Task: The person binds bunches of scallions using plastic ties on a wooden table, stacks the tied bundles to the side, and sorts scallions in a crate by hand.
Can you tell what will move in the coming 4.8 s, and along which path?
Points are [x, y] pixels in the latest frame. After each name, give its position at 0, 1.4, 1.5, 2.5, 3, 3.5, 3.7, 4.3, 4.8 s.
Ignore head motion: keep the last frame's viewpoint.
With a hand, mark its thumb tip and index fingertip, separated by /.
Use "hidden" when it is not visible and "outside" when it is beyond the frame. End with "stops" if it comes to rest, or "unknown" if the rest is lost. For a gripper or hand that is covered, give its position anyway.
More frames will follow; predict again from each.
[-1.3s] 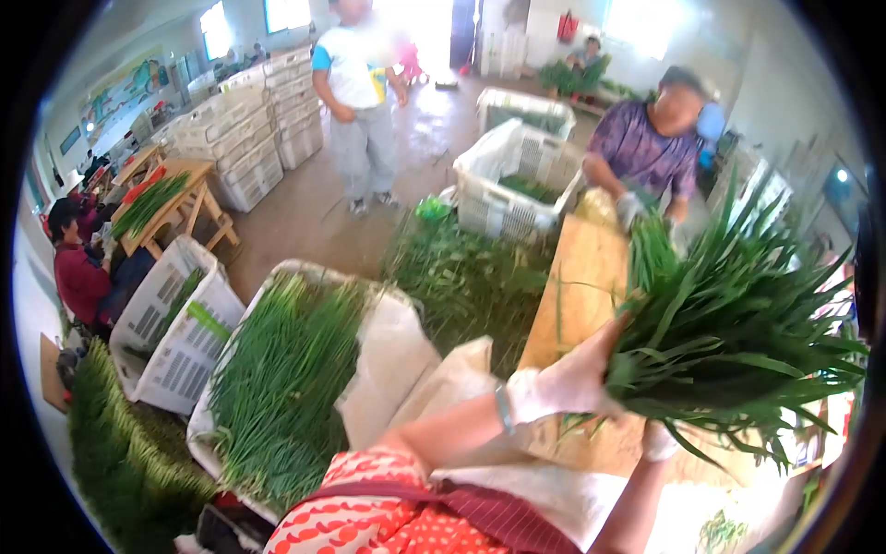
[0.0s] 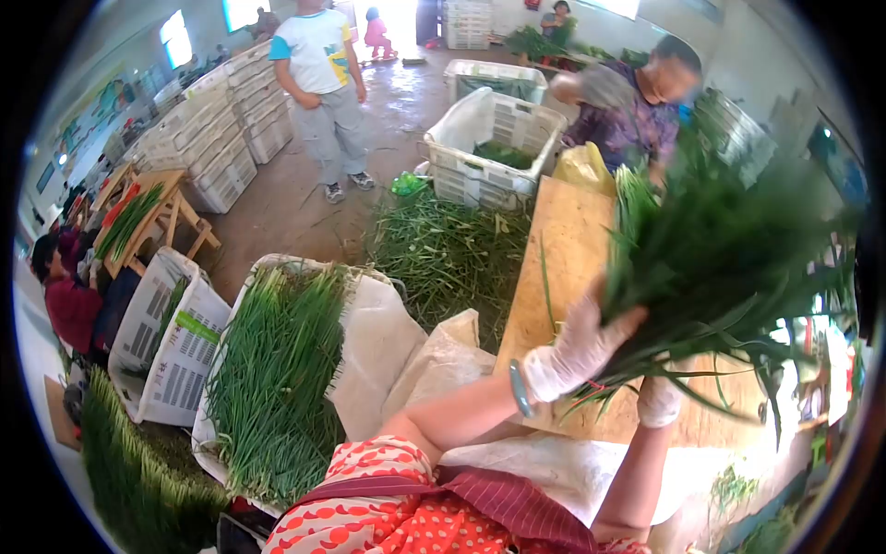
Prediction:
scallion bundle tied with a red band: [699, 284] [550, 332] [555, 329] [550, 319] [552, 316] [542, 322] [521, 324] [523, 318] [539, 313]
left hand: [640, 311]/[624, 269] [577, 355]/[613, 306] [576, 347]/[608, 300] [598, 361]/[590, 355] [597, 364]/[596, 359] [595, 371]/[612, 314] [588, 362]/[603, 319] [581, 352]/[605, 308] [589, 344]/[616, 295]
right hand: [655, 349]/[669, 318] [632, 367]/[618, 314] [635, 364]/[623, 306] [609, 358]/[619, 308] [608, 351]/[621, 307] [610, 368]/[617, 329] [605, 370]/[619, 319] [610, 374]/[619, 314] [620, 359]/[627, 306]

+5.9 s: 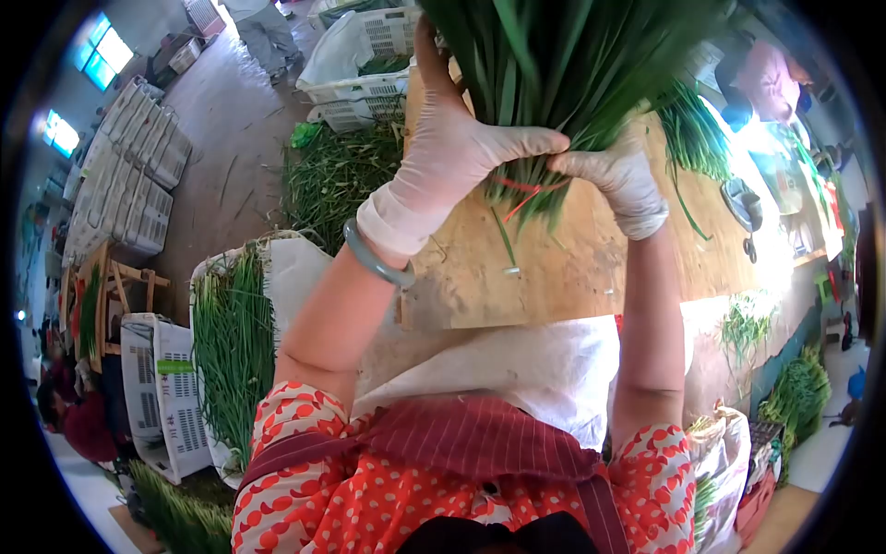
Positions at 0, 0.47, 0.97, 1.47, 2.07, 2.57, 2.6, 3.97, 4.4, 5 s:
scallion bundle tied with a red band: [547, 83] [562, 88] [462, 208] [464, 212] [458, 209] [454, 211] [455, 213] [454, 249] [420, 250] [409, 249]
left hand: [561, 140]/[461, 20] [576, 133]/[541, 74] [400, 201]/[425, 195] [480, 260]/[483, 151] [497, 238]/[516, 171] [506, 237]/[528, 173] [510, 237]/[533, 173] [532, 235]/[553, 196] [539, 239]/[553, 195] [451, 226]/[475, 203]
right hand: [551, 157]/[571, 86] [542, 145]/[558, 100] [449, 225]/[444, 185] [557, 250]/[546, 167] [550, 257]/[539, 227] [526, 238]/[523, 254] [525, 242]/[525, 260] [553, 278]/[545, 296] [376, 258]/[390, 242] [346, 227]/[331, 229]

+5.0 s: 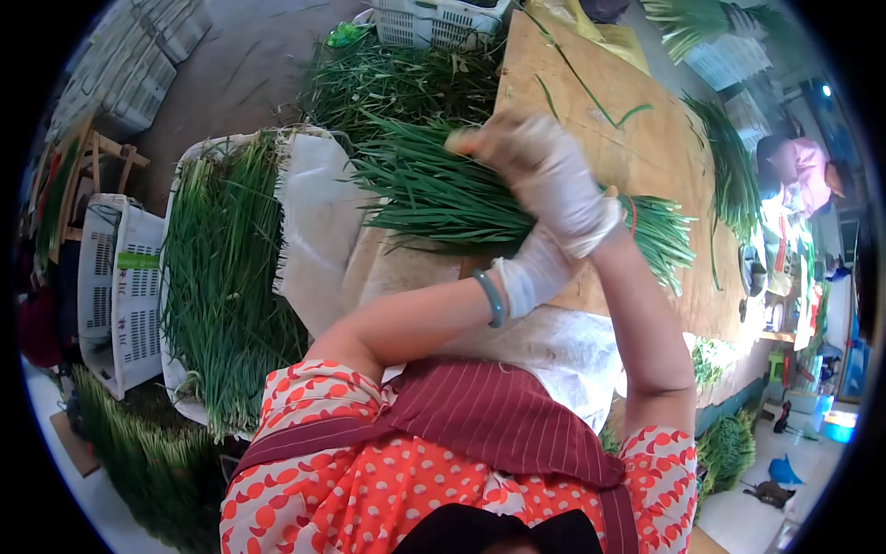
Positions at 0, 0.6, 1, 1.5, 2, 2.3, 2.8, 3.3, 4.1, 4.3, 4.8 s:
scallion bundle tied with a red band: [505, 201] [504, 198] [506, 195] [512, 195] [516, 195] [520, 200] [524, 202] [529, 204] [527, 208] [532, 207] [621, 225]
left hand: [566, 197]/[594, 184] [593, 268]/[607, 219] [546, 201]/[586, 187] [570, 256]/[593, 228] [573, 260]/[607, 230] [572, 260]/[605, 229] [563, 266]/[595, 240] [566, 265]/[598, 239] [567, 268]/[586, 239] [564, 274]/[582, 245] [542, 180]/[550, 152]
right hand: [488, 156]/[468, 151] [452, 179]/[446, 171] [457, 188]/[447, 174] [507, 119]/[505, 126] [533, 141]/[517, 134] [543, 175]/[523, 150] [532, 177]/[518, 164] [534, 112]/[539, 82] [482, 166]/[486, 152] [495, 129]/[486, 136] [606, 262]/[597, 240]

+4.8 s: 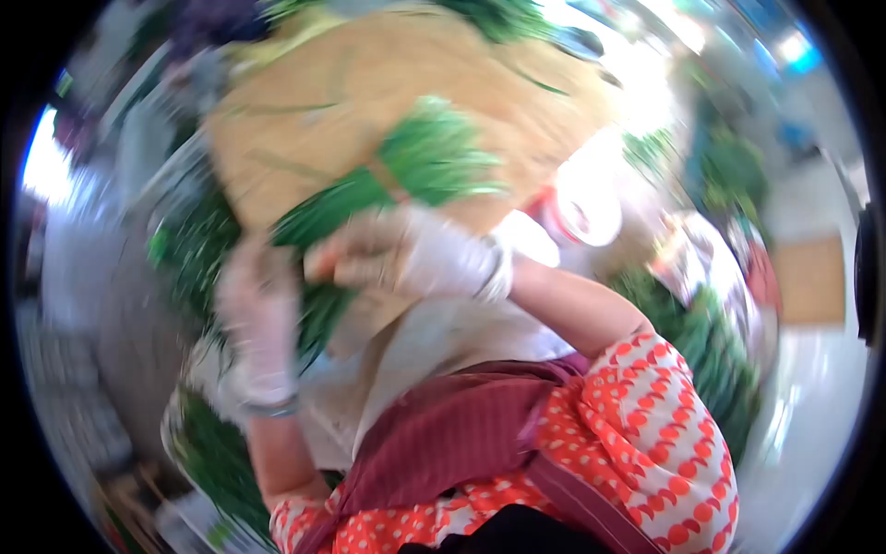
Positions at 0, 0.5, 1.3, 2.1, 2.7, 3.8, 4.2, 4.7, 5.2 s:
scallion bundle tied with a red band: [363, 201] [393, 222] [745, 264] [697, 382] [707, 357] stops
red plastic tie: hidden hidden hidden hidden hidden [599, 188] [579, 94] [536, 116] [536, 118]
left hand: [276, 257]/[260, 231] [366, 174]/[359, 167] [627, 267]/[623, 243] [509, 209]/[492, 192] [385, 194]/[373, 174] [334, 195]/[324, 178] [270, 266]/[264, 239] [308, 259]/[301, 232] [253, 187]/[238, 164]
right hand: [341, 278]/[325, 265] [420, 261]/[413, 245] [777, 264]/[770, 247] [712, 331]/[715, 331] [537, 225]/[536, 228] [601, 192]/[591, 191] [573, 114]/[564, 111] [474, 181]/[452, 187] [530, 152]/[523, 128]

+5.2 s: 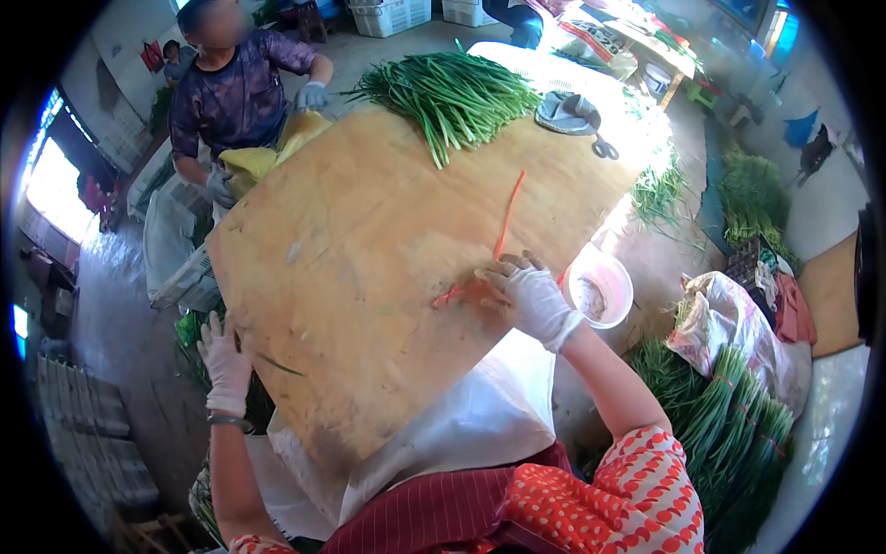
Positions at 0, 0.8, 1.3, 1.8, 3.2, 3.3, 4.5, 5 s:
large bunch of loose scallions: [446, 97] [446, 97] [446, 97] [450, 105] [340, 211] [338, 211] [339, 208] [328, 213]
left hand: [245, 336]/[229, 315] [393, 184]/[390, 183] [429, 128]/[422, 132] [435, 98]/[432, 103] [306, 247]/[302, 245] [303, 239]/[285, 224] [394, 224]/[408, 217] [397, 222]/[410, 216]
right hand: [490, 298]/[483, 270] [439, 117]/[437, 115] [471, 57]/[475, 45] [482, 97]/[493, 89] [407, 205]/[414, 217] [395, 204]/[412, 220] [415, 212]/[423, 210] [424, 105]/[432, 106]

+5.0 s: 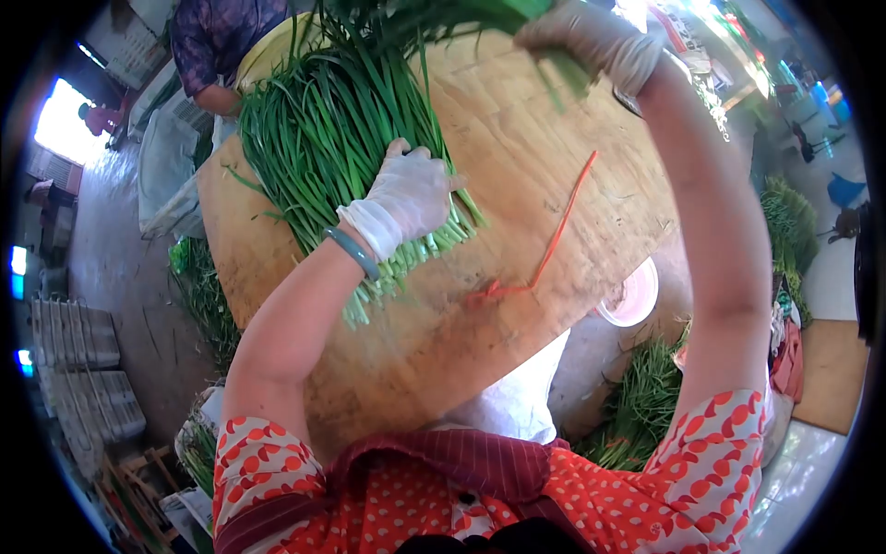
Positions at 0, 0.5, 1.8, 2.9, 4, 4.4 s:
large bunch of loose scallions: [346, 159] [351, 149] [339, 181] [286, 194] [233, 316] [164, 248]
small handful of loose scallions: [478, 17] hidden [517, 45] stops
left hand: [438, 192]/[454, 183] [447, 194]/[454, 180] [276, 291]/[270, 258] [268, 194]/[297, 194] [243, 329]/[247, 272] [234, 278]/[181, 198]
right hand: [516, 49]/[522, 51] outside [559, 217]/[558, 211] [275, 195]/[311, 194] [249, 340]/[250, 273] [214, 304]/[179, 177]

